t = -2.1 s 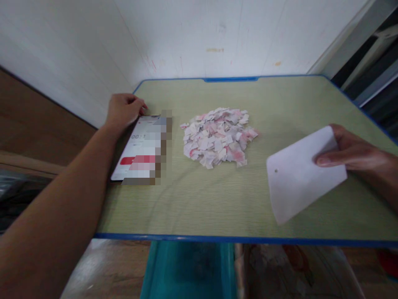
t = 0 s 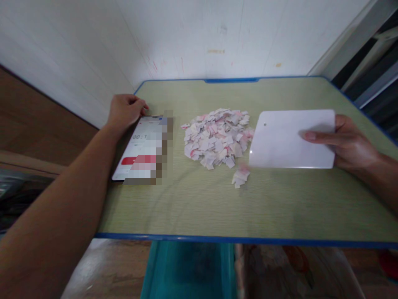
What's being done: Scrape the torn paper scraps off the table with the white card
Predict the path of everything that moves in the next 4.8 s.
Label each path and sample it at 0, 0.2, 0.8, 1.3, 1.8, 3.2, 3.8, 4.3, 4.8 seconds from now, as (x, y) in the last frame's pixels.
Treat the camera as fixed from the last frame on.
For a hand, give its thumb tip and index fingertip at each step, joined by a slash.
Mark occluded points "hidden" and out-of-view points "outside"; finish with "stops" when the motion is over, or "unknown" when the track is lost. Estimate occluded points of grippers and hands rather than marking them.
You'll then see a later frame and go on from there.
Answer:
white plastic card: (293, 140) (293, 148) (270, 171) (259, 178) (273, 167) (260, 185) (265, 188) (265, 187) (258, 205)
small square paper scrap: hidden hidden (221, 205) (214, 215) (231, 205) hidden (210, 240) (210, 240) (210, 249)
right hand: (297, 138)/(302, 134) (298, 144)/(299, 140) (279, 178)/(275, 168) (272, 186)/(269, 172) (280, 174)/(278, 165) (272, 195)/(266, 182) (277, 202)/(273, 186) (281, 204)/(277, 189) (281, 216)/(275, 201)

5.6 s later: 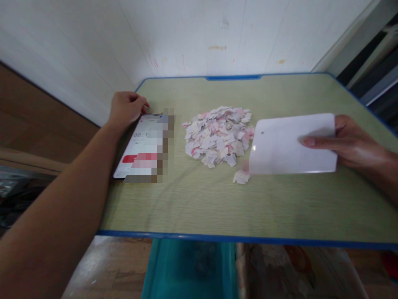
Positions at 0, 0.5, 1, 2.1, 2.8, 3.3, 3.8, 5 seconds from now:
white plastic card: (294, 145) (292, 140) (296, 136) (300, 157) (306, 160) (305, 161) (303, 168) (318, 185)
rectangular white paper scrap: hidden (249, 178) (249, 178) (255, 188) (268, 206) (283, 223) (283, 223) hidden
rectangular white paper scrap: hidden (257, 189) (257, 189) (259, 198) (263, 213) (263, 213) (263, 213) (306, 246)
right hand: (300, 143)/(300, 137) (297, 139)/(300, 134) (300, 136)/(306, 132) (305, 158)/(304, 150) (308, 159)/(307, 151) (308, 159)/(306, 152) (306, 162)/(304, 156) (327, 175)/(314, 163)

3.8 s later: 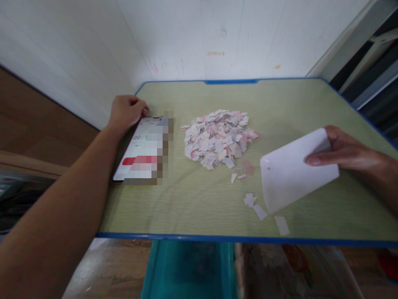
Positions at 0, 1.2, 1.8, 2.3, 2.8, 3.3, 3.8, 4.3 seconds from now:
white plastic card: (298, 169) (313, 186) (295, 157) (298, 164) (318, 188) (298, 173) (295, 173) (298, 163)
rectangular white paper scrap: (260, 212) (301, 244) (299, 241) (299, 241) hidden hidden hidden hidden
small white paper strip: (249, 200) (249, 200) (249, 200) (249, 200) (249, 200) (249, 200) (264, 225) (268, 232)
right hand: (301, 164)/(299, 157) (320, 175)/(309, 165) (297, 154)/(296, 148) (304, 163)/(301, 156) (318, 172)/(308, 163) (302, 170)/(299, 163) (302, 173)/(298, 166) (300, 162)/(299, 156)

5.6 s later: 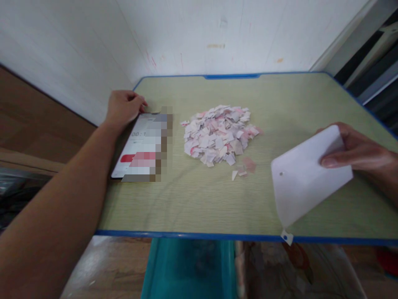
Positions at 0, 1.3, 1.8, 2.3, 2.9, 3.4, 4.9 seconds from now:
white plastic card: (310, 174) (289, 135) (290, 158) (282, 166) (291, 143) (294, 146) (298, 155)
pink paper scrap: (249, 164) (249, 164) (259, 202) (244, 200) (234, 202) stops
thin white paper sliver: hidden hidden hidden hidden (244, 175) (244, 175) (256, 191)
right hand: (315, 168)/(313, 161) (294, 136)/(297, 132) (300, 157)/(297, 149) (295, 166)/(290, 156) (297, 142)/(298, 139) (298, 144)/(299, 141) (301, 153)/(303, 149)

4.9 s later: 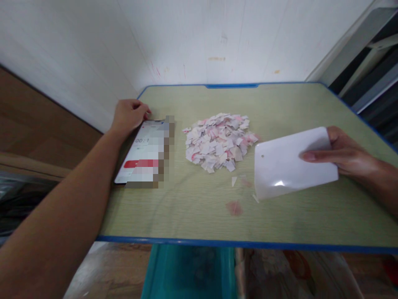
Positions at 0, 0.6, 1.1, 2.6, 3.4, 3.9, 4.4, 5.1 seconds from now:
white plastic card: (295, 162) (290, 149) (287, 162) (302, 179) (307, 181) (298, 177) (337, 178) (203, 206)
pink paper scrap: (234, 208) (234, 208) (234, 208) (234, 208) (234, 208) (234, 208) (234, 208) (210, 233)
thin white paper sliver: (256, 198) (268, 213) (268, 213) (288, 238) hidden hidden hidden hidden
right hand: (298, 160)/(300, 156) (293, 149)/(295, 146) (293, 161)/(292, 155) (309, 171)/(310, 169) (313, 171)/(310, 168) (304, 169)/(301, 169) (343, 179)/(357, 169) (212, 207)/(216, 185)

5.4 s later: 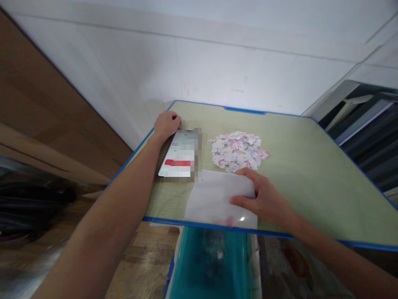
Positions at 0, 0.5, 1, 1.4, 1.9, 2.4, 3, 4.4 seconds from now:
white plastic card: (223, 199) (221, 200) (247, 173) (284, 143) (283, 142) (284, 141) (276, 160) (277, 163)
pink paper scrap: (230, 222) (228, 230) hidden hidden hidden hidden hidden hidden
square white paper scrap: hidden hidden hidden hidden (244, 173) (244, 173) (247, 182) (250, 193)
right hand: (230, 200)/(232, 184) (229, 202)/(232, 184) (255, 174)/(262, 158) (287, 143)/(293, 137) (288, 142)/(292, 136) (294, 134)/(290, 136) (280, 156)/(278, 152) (280, 159)/(276, 157)

